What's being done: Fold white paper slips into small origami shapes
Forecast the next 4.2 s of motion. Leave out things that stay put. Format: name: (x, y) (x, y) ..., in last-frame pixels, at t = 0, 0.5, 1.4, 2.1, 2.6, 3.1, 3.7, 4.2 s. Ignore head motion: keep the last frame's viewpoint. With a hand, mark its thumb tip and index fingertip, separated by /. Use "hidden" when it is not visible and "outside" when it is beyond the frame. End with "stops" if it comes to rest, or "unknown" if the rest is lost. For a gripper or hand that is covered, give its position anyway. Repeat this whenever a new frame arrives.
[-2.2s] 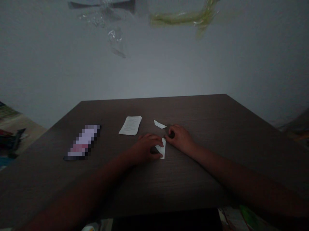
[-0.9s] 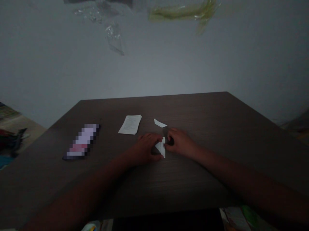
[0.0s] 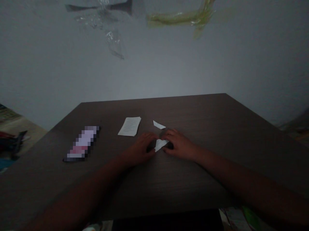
left hand: (153, 150)/(159, 142) (155, 150)/(159, 145) (153, 149)/(157, 149) (151, 142)/(154, 141) (150, 146)/(155, 142) (152, 146)/(153, 148) (151, 146)/(156, 147) (152, 148)/(157, 146)
right hand: (162, 149)/(158, 143) (163, 149)/(161, 143) (162, 144)/(162, 143) (164, 143)/(164, 143) (164, 144)/(159, 142) (163, 144)/(160, 144) (169, 144)/(167, 146) (166, 144)/(164, 146)

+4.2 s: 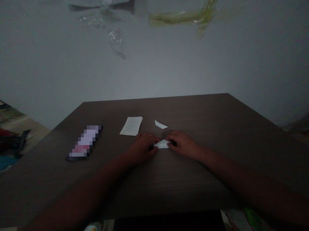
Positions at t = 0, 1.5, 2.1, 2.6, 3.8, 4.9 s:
left hand: (153, 148)/(158, 146) (153, 146)/(155, 144) (154, 145)/(156, 146) (153, 144)/(155, 145) (151, 143)/(155, 145) (150, 142)/(155, 144)

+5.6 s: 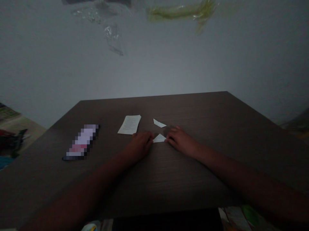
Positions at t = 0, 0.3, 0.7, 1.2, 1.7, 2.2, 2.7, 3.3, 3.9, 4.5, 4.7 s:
folded white paper slip: (160, 139) (160, 139) (160, 139) (162, 145) (163, 145) (162, 146) (159, 145) (157, 146) (157, 145) (159, 147) (160, 147)
left hand: (149, 141)/(153, 142) (149, 141)/(152, 142) (149, 141)/(153, 141) (156, 146)/(162, 145) (158, 146)/(163, 145) (157, 146)/(162, 146) (156, 148)/(160, 144) (155, 149)/(160, 146) (157, 148)/(160, 146) (157, 146)/(159, 149) (155, 146)/(158, 148)
right hand: (164, 140)/(166, 144) (164, 140)/(166, 144) (165, 139)/(165, 141) (165, 149)/(165, 151) (166, 148)/(165, 149) (165, 145)/(164, 148) (164, 141)/(165, 146) (162, 149)/(161, 147) (162, 147)/(162, 148) (161, 147)/(162, 150) (162, 148)/(163, 152)

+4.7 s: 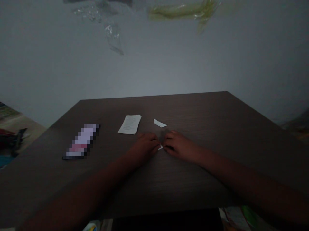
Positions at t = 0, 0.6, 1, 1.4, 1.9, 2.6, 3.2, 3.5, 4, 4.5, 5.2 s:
folded white paper slip: (160, 147) (160, 146) (161, 147) (162, 146) (163, 147) (163, 147) (159, 144) (158, 143) (156, 144) (156, 143) (155, 142)
left hand: (155, 145)/(158, 148) (153, 153)/(160, 154) (153, 155)/(163, 155) (153, 155)/(166, 155) (152, 155)/(166, 155) (152, 156)/(167, 155) (152, 150)/(160, 146) (153, 150)/(159, 146) (148, 148)/(157, 145) (150, 145)/(157, 144) (145, 149)/(156, 138)
right hand: (162, 148)/(163, 151) (169, 149)/(160, 153) (164, 149)/(166, 150) (165, 150)/(166, 150) (163, 150)/(165, 151) (163, 151)/(165, 151) (163, 146)/(162, 148) (162, 149)/(162, 150) (162, 151)/(159, 150) (164, 154)/(156, 153) (162, 156)/(151, 147)

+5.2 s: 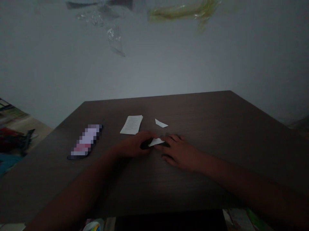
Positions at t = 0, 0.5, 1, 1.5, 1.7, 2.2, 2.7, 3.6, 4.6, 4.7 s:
left hand: (147, 149)/(157, 139) (149, 149)/(152, 149) (149, 152)/(155, 144) (146, 147)/(155, 142) (147, 145)/(151, 147) (149, 146)/(151, 149) (148, 147)/(148, 150) (149, 146)/(151, 149) stops

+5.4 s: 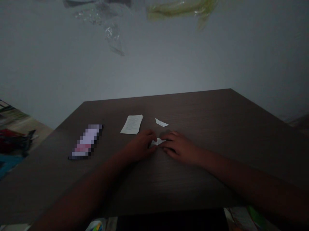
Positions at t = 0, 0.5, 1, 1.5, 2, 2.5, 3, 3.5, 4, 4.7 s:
folded white paper slip: (157, 142) (158, 137) (159, 135) (159, 138) (161, 139) (164, 145) stops
left hand: (154, 146)/(157, 144) (152, 142)/(156, 136) (152, 140)/(159, 133) (156, 142)/(162, 137) (158, 144)/(164, 135) (159, 145)/(164, 138) (157, 147)/(162, 144) (156, 148)/(163, 149) stops
right hand: (163, 149)/(157, 148) (164, 146)/(164, 149) (161, 150)/(151, 141) (161, 149)/(152, 133) (160, 144)/(158, 142) (163, 142)/(159, 142) (164, 145)/(159, 146) (165, 147)/(159, 149) (166, 146)/(160, 149) (167, 144)/(166, 146)

